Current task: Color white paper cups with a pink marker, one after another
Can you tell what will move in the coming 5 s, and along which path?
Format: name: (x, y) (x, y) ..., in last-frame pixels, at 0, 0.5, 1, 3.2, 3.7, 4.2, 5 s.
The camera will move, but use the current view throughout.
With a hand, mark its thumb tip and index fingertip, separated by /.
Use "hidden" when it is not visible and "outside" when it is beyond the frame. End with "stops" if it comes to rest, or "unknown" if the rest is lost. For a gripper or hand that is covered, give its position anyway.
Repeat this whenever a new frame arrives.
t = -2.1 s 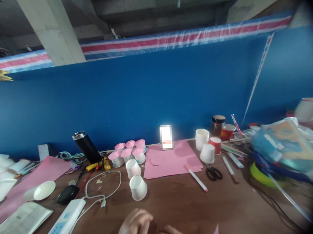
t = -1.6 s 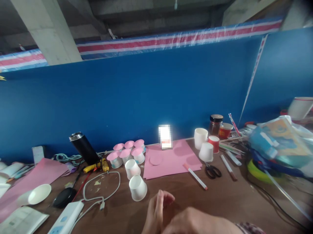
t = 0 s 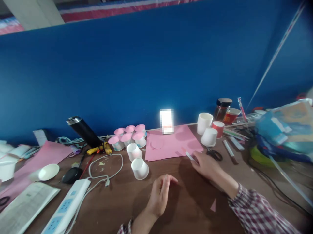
white paper cup: (209, 137) (209, 137) (209, 137) (251, 147) (231, 149) (180, 165) (182, 169)
white marker with pink end: (192, 159) (192, 159) (192, 159) (192, 159) (192, 159) (192, 159) (204, 210)
pink marker cap: (184, 151) (184, 151) (184, 151) (184, 151) (184, 151) (184, 151) (182, 206)
left hand: (169, 175)/(177, 184) (142, 172)/(127, 163) (136, 166)/(117, 156) (212, 136)/(216, 141) (208, 136)/(212, 141) (175, 169)/(175, 162) (182, 205)/(180, 202)
right hand: (193, 160)/(194, 161) (194, 158)/(195, 159) (202, 148)/(203, 144) (262, 135)/(259, 138) (236, 137)/(233, 137) (178, 176)/(177, 155) (205, 205)/(208, 209)

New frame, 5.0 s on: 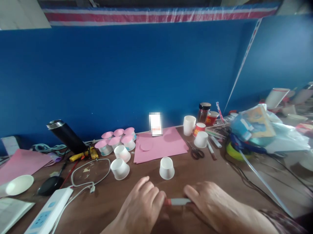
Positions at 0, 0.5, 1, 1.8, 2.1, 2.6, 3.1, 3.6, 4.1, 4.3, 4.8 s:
white paper cup: (167, 168) (167, 168) (167, 168) (167, 168) (166, 166) (157, 153) (157, 155) (157, 155) (158, 157) stops
white marker with pink end: (185, 201) (188, 185) (191, 169) (189, 140) (188, 139) (174, 152) (184, 152) (181, 155) (180, 159) stops
pink marker cap: (167, 202) (176, 189) (184, 177) hidden hidden hidden hidden hidden hidden hidden hidden

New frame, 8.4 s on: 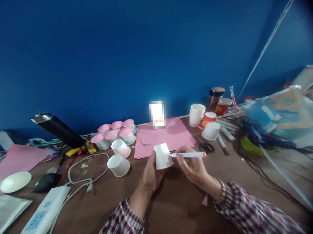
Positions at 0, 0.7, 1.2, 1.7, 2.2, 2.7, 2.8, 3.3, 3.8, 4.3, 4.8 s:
white marker with pink end: (188, 155) (188, 156) (187, 158) (189, 161) (185, 166) (183, 166) (183, 166) (182, 165) (185, 159) (185, 158) (189, 160)
left hand: (156, 149)/(167, 150) (155, 150)/(166, 151) (154, 149)/(167, 152) (152, 147)/(163, 148) stops
right hand: (177, 154)/(176, 156) (177, 156)/(177, 159) (176, 160)/(176, 163) (178, 158)/(178, 161) (174, 164)/(173, 167) (173, 165)/(172, 168) (173, 164)/(172, 168) (173, 164)/(172, 168) (175, 160)/(175, 164) (176, 158)/(175, 163) (178, 157)/(177, 157)

